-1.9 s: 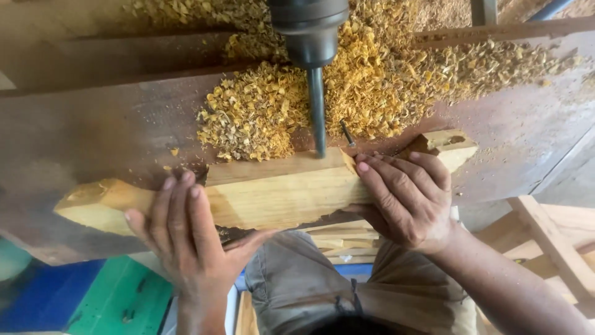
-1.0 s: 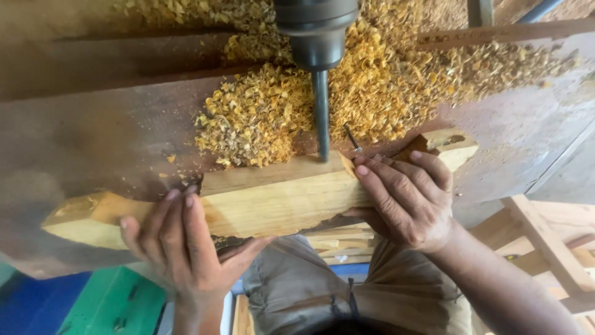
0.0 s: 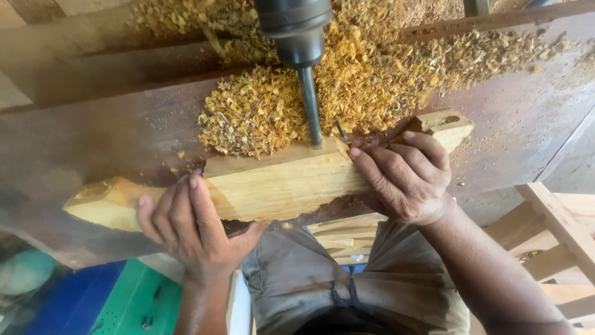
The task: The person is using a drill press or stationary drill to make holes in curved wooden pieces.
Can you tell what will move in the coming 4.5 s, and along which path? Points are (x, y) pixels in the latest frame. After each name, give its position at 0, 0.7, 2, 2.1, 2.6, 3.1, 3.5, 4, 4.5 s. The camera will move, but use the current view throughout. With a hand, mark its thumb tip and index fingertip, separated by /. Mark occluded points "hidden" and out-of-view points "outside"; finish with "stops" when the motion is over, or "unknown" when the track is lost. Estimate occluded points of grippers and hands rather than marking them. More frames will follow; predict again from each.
curved pale wooden piece: (276, 183) (273, 174) (280, 178) (276, 180) (281, 182) (274, 172) (288, 186) stops
left hand: (273, 208)/(196, 177) (274, 198)/(187, 167) (263, 203)/(189, 165) (268, 204)/(189, 168) (275, 209)/(197, 183) (269, 194)/(185, 162) (277, 217)/(209, 189) (280, 212)/(207, 183) (279, 206)/(205, 175)
right hand: (358, 178)/(355, 149) (356, 171)/(354, 138) (352, 181)/(359, 140) (351, 183)/(356, 143) (351, 182)/(356, 145) (348, 170)/(354, 132) (365, 190)/(364, 162) (365, 182)/(363, 154) (368, 177)/(366, 151)

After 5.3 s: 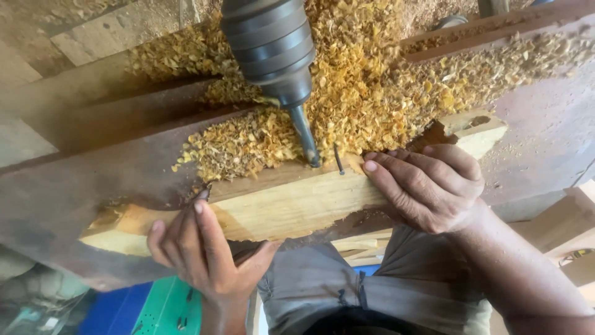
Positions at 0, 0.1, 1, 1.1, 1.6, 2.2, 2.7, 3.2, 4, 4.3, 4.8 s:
curved pale wooden piece: (291, 203) (292, 202) (312, 206) (313, 205) (313, 201) (308, 193) (311, 204) (309, 199) (305, 200) (300, 192) (295, 205)
left hand: (287, 221)/(200, 202) (289, 222)/(200, 200) (310, 232)/(229, 209) (311, 230)/(230, 207) (306, 224)/(229, 203) (306, 220)/(222, 195) (308, 231)/(232, 214) (304, 225)/(222, 203) (303, 220)/(219, 200) (299, 217)/(212, 198) (297, 219)/(207, 210)
right hand: (378, 179)/(371, 160) (379, 175)/(373, 159) (409, 185)/(394, 169) (408, 184)/(394, 167) (407, 177)/(395, 163) (399, 176)/(396, 152) (405, 179)/(396, 167) (400, 176)/(394, 158) (397, 180)/(393, 152) (393, 178)/(390, 146) (386, 179)/(376, 152)

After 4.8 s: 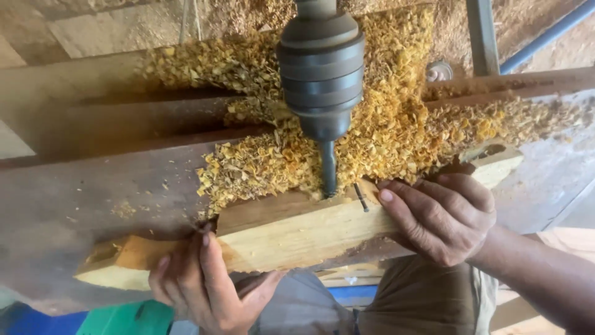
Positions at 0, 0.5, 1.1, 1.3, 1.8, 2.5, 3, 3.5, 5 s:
curved pale wooden piece: (298, 232) (291, 229) (309, 222) (318, 234) (328, 235) (326, 231) (324, 228) (327, 224) (338, 227)
left hand: (296, 245)/(206, 231) (289, 244)/(192, 235) (293, 256)/(226, 227) (295, 273)/(242, 257) (311, 271)/(250, 233) (306, 268)/(251, 233) (304, 262)/(249, 231) (304, 256)/(246, 219) (315, 261)/(259, 226)
right hand: (391, 212)/(385, 185) (379, 206)/(373, 182) (391, 229)/(402, 196) (411, 224)/(404, 219) (405, 242)/(412, 210) (419, 218)/(411, 204) (414, 219)/(412, 200) (413, 217)/(414, 190) (419, 225)/(422, 194)

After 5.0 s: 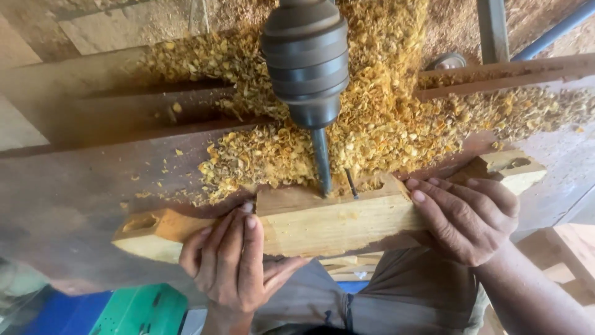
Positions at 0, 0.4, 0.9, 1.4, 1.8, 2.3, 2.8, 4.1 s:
curved pale wooden piece: (330, 221) (330, 218) (341, 239) (343, 225) (345, 222) (342, 214) (352, 226) (353, 212)
left hand: (308, 255)/(251, 218) (306, 253)/(248, 211) (318, 265)/(261, 232) (323, 257)/(268, 222) (321, 251)/(267, 216) (318, 254)/(262, 214) (330, 260)/(275, 226) (323, 248)/(272, 205)
right hand: (413, 221)/(416, 190) (411, 223)/(418, 182) (417, 226)/(422, 202) (419, 227)/(427, 194) (422, 219)/(428, 187) (420, 221)/(431, 185) (427, 226)/(434, 196) (427, 219)/(441, 181)

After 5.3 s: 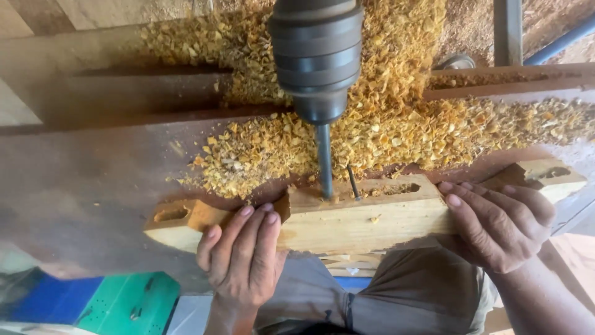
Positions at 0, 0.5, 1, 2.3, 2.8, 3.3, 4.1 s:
curved pale wooden piece: (363, 219) (363, 214) (365, 210) (369, 219) (373, 209) (377, 228) (378, 222)
left hand: (268, 226)/(272, 213) (265, 212)/(271, 203) (271, 221)/(267, 198) (273, 223)/(278, 211) (270, 215)/(277, 200) (300, 244)/(286, 229) (280, 235)/(286, 218)
right hand: (452, 210)/(451, 193) (448, 214)/(453, 185) (428, 220)/(458, 179) (442, 222)/(459, 191) (441, 218)/(466, 180) (446, 225)/(464, 198) (444, 220)/(466, 192)

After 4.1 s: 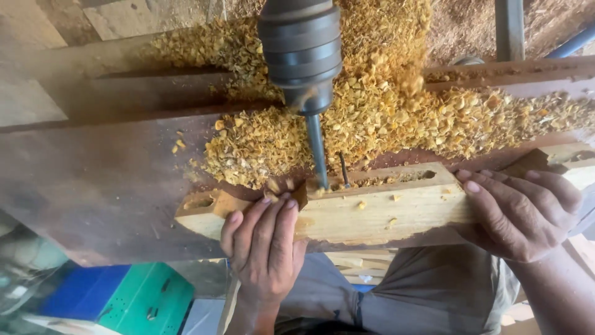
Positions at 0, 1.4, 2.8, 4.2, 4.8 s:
curved pale wooden piece: (379, 207) (368, 221) (365, 199) (381, 196) (368, 207)
left hand: (283, 220)/(289, 201) (287, 242)/(273, 226) (274, 213)/(272, 194) (283, 216)/(275, 200) (287, 230)/(279, 208)
right hand: (449, 209)/(469, 178) (455, 205)/(462, 188) (450, 195)/(464, 152) (469, 196)/(498, 146) (449, 198)/(467, 161)

